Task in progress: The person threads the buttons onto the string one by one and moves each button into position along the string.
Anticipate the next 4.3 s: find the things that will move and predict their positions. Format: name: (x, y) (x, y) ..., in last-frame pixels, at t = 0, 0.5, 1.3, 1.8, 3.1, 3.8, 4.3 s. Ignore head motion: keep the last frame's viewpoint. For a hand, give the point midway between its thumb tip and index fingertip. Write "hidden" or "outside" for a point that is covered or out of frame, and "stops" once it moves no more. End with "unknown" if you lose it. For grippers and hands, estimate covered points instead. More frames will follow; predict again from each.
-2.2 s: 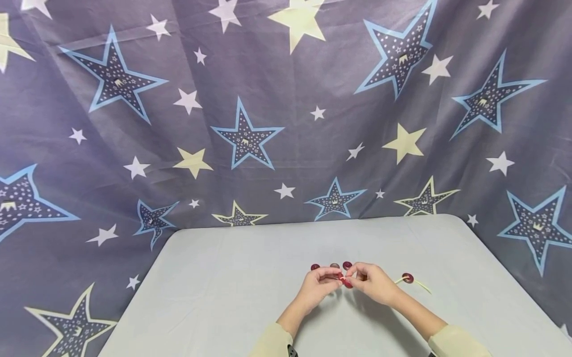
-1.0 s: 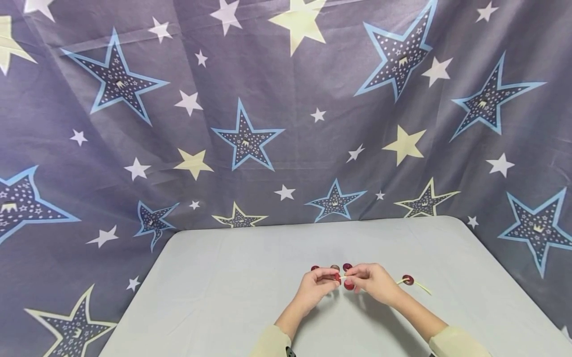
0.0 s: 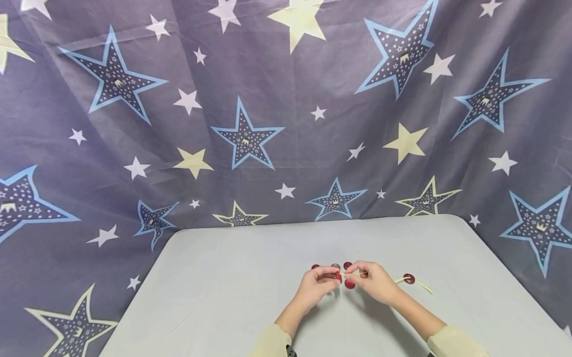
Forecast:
pale yellow string: (365, 274) (363, 276) (362, 277) (362, 278) (393, 283) stops

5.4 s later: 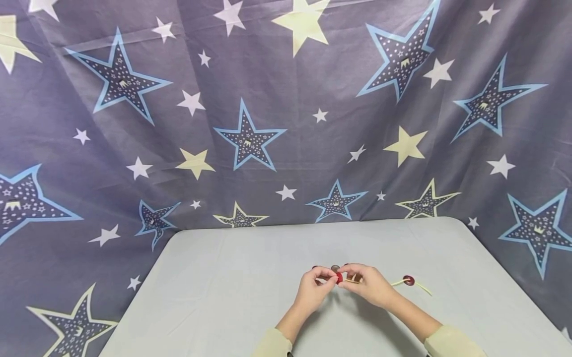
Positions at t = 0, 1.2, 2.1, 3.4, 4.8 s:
red button: (339, 278) (341, 283) (347, 282) (358, 281) (364, 279)
left hand: (330, 277) (330, 280) (325, 280) (323, 283) (323, 286)
right hand: (331, 278) (334, 284) (341, 281) (352, 281) (357, 279)

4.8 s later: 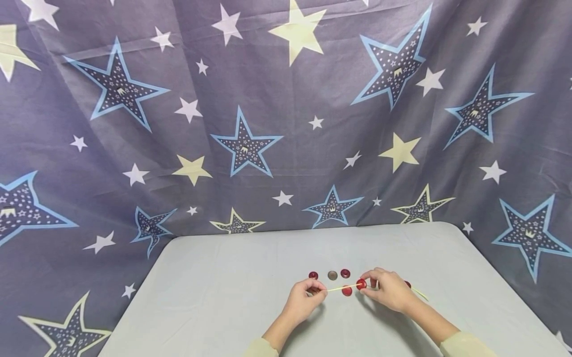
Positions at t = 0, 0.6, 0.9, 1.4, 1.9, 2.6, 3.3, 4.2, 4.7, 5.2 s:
red button: (361, 284) (362, 284) (366, 284) (371, 284) (375, 284) (382, 286) (387, 285) (393, 285) stops
pale yellow string: (357, 286) (358, 285) (359, 285) (363, 285) (365, 285) (367, 287) stops
right hand: (354, 284) (356, 283) (359, 283) (364, 284) (368, 284) (375, 286) (379, 285) (385, 286) stops

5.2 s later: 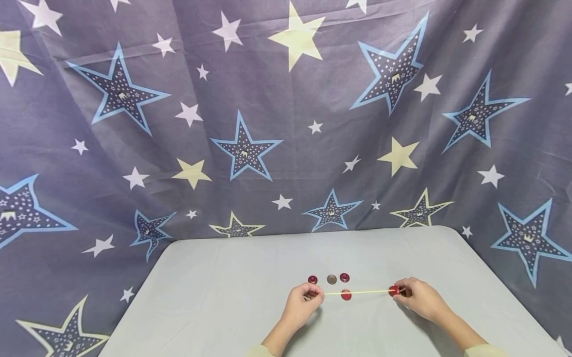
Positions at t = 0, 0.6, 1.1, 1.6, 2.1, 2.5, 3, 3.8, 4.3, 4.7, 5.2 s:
pale yellow string: (368, 292) (369, 292) (368, 292) (368, 293) (364, 294) (358, 295) (335, 292) (354, 292) (354, 290) (354, 290) (361, 287)
left hand: (317, 294) (319, 293) (319, 291) (320, 291) (320, 292) (321, 292) (322, 293) (324, 292) (325, 293) (325, 293) (329, 295)
right hand: (387, 291) (384, 287) (373, 280) (364, 281) (354, 283) (345, 285) (333, 291) (329, 294) (330, 294) (332, 293) (338, 289)

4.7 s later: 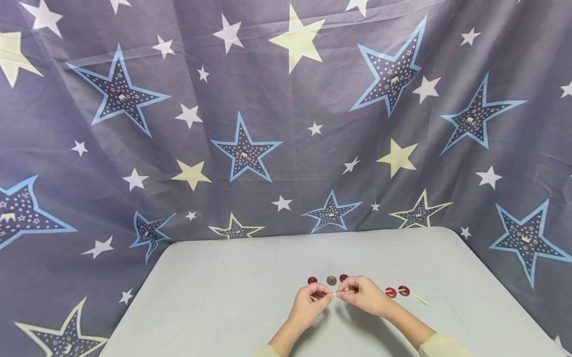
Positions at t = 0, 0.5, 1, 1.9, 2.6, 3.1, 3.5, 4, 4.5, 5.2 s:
red button: (346, 296) (346, 296) (346, 296) (346, 296) (344, 295) (341, 289) (339, 286) (334, 285) (329, 286) (326, 288)
pale yellow string: (354, 291) (361, 288) (366, 285) (367, 285) (367, 283) (365, 281) (361, 281) (360, 282) (360, 287) (358, 291)
left hand: (325, 294) (329, 295) (336, 295) (341, 296) (341, 296) (336, 291) (335, 288) (331, 284) (325, 286) (323, 287)
right hand: (332, 294) (338, 290) (345, 286) (347, 286) (346, 284) (343, 283) (339, 282) (337, 280) (337, 283) (334, 287)

